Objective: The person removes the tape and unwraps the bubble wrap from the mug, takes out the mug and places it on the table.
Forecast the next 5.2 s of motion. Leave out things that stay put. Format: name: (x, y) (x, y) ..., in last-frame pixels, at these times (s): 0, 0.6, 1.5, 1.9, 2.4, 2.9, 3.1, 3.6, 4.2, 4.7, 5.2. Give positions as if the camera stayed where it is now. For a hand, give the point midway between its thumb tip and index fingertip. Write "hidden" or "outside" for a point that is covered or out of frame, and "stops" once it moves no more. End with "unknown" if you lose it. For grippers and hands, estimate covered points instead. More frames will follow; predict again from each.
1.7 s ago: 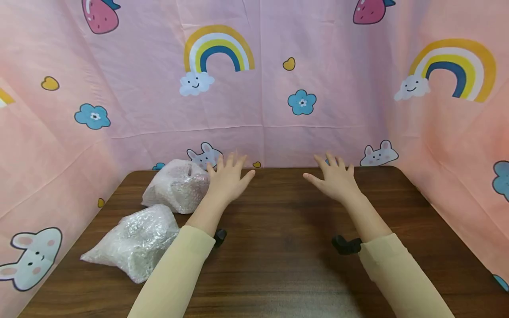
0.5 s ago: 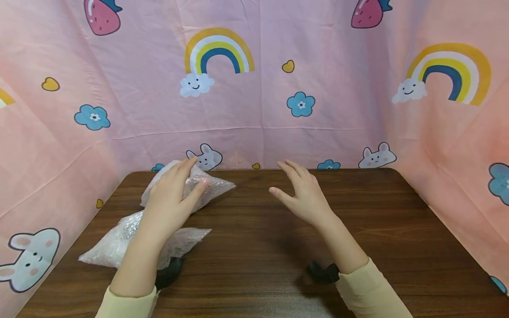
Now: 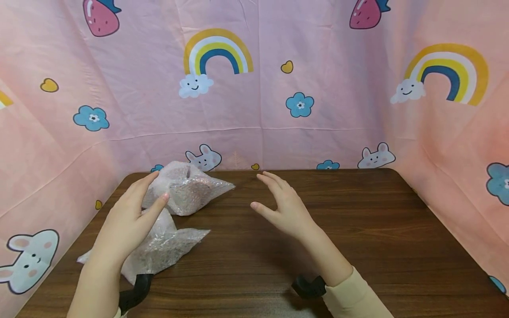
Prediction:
left hand: (155, 182) (121, 195) (113, 217) (110, 220) (111, 231) (113, 236) (113, 236) (119, 237) (128, 237) (128, 235) (134, 232)
right hand: (246, 189) (218, 208) (192, 228) (182, 236) (178, 241) (175, 242) (171, 242) (166, 244) (168, 244) (168, 244) (171, 238)

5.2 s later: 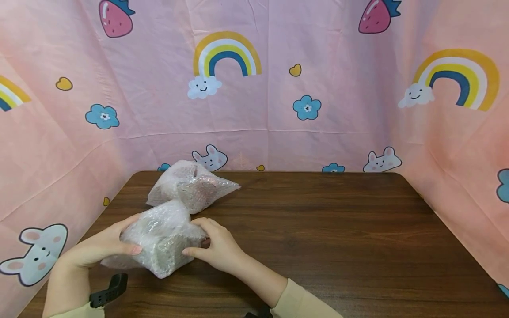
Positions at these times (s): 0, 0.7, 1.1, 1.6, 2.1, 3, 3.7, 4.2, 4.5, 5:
clear bubble wrap sheet: (163, 238) (172, 232) (179, 226) (195, 220) (211, 216) (233, 210) (257, 205) (271, 205) (279, 206) (288, 207)
left hand: (141, 229) (149, 224) (155, 218) (172, 212) (189, 209) (211, 203) (236, 197) (251, 197) (259, 198) (268, 199)
right hand: (178, 236) (188, 227) (194, 223) (208, 217) (224, 213) (244, 209) (267, 203) (280, 204) (289, 206) (297, 206)

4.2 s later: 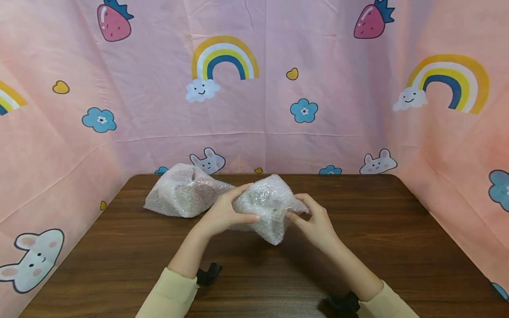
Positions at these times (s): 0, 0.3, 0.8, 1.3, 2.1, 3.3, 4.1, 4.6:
clear bubble wrap sheet: (270, 208) (278, 209) (286, 209) (291, 212) (292, 212) (294, 212) (290, 213) (286, 215)
left hand: (249, 200) (257, 200) (266, 201) (272, 203) (273, 203) (272, 203) (268, 196) (269, 197)
right hand: (278, 207) (287, 208) (295, 209) (299, 211) (301, 211) (306, 205) (293, 203) (281, 204)

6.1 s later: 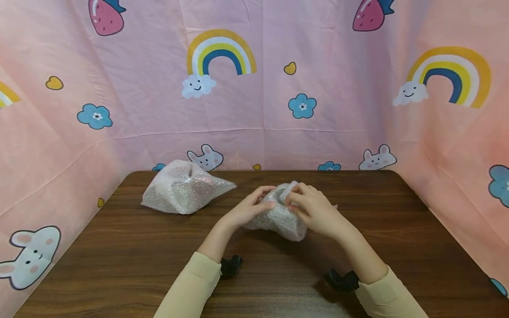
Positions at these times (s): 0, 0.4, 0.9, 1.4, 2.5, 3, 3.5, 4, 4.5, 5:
right hand: (279, 210) (280, 211) (283, 209) (297, 200) (303, 177) (311, 185) (308, 196) (295, 205) (290, 209) (290, 212)

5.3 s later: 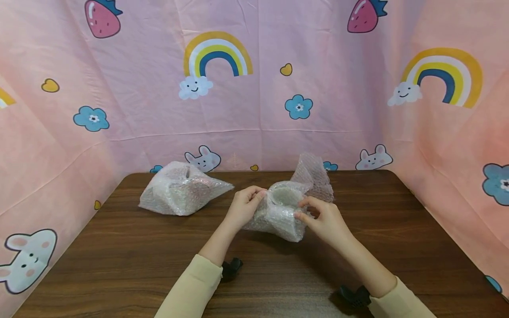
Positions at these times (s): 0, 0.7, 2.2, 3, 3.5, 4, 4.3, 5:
clear bubble wrap sheet: (284, 212) (278, 208) (274, 205) (274, 206) (272, 208) (272, 213) (273, 216) (275, 221)
left hand: (258, 192) (249, 188) (232, 183) (241, 204) (239, 214) (242, 223) (243, 225) unknown
right hand: (287, 211) (288, 212) (287, 212) (288, 211) (289, 212) (293, 212) (299, 212) (306, 207)

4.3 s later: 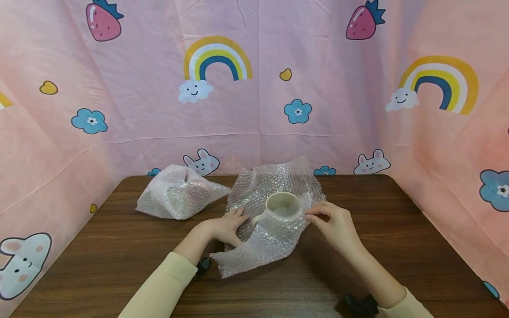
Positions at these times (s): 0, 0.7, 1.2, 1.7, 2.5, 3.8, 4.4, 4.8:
clear bubble wrap sheet: (271, 220) (274, 225) (276, 228) (276, 234) (278, 242) stops
right hand: (298, 216) (305, 212) (316, 208) (314, 210) (312, 229) (308, 240) stops

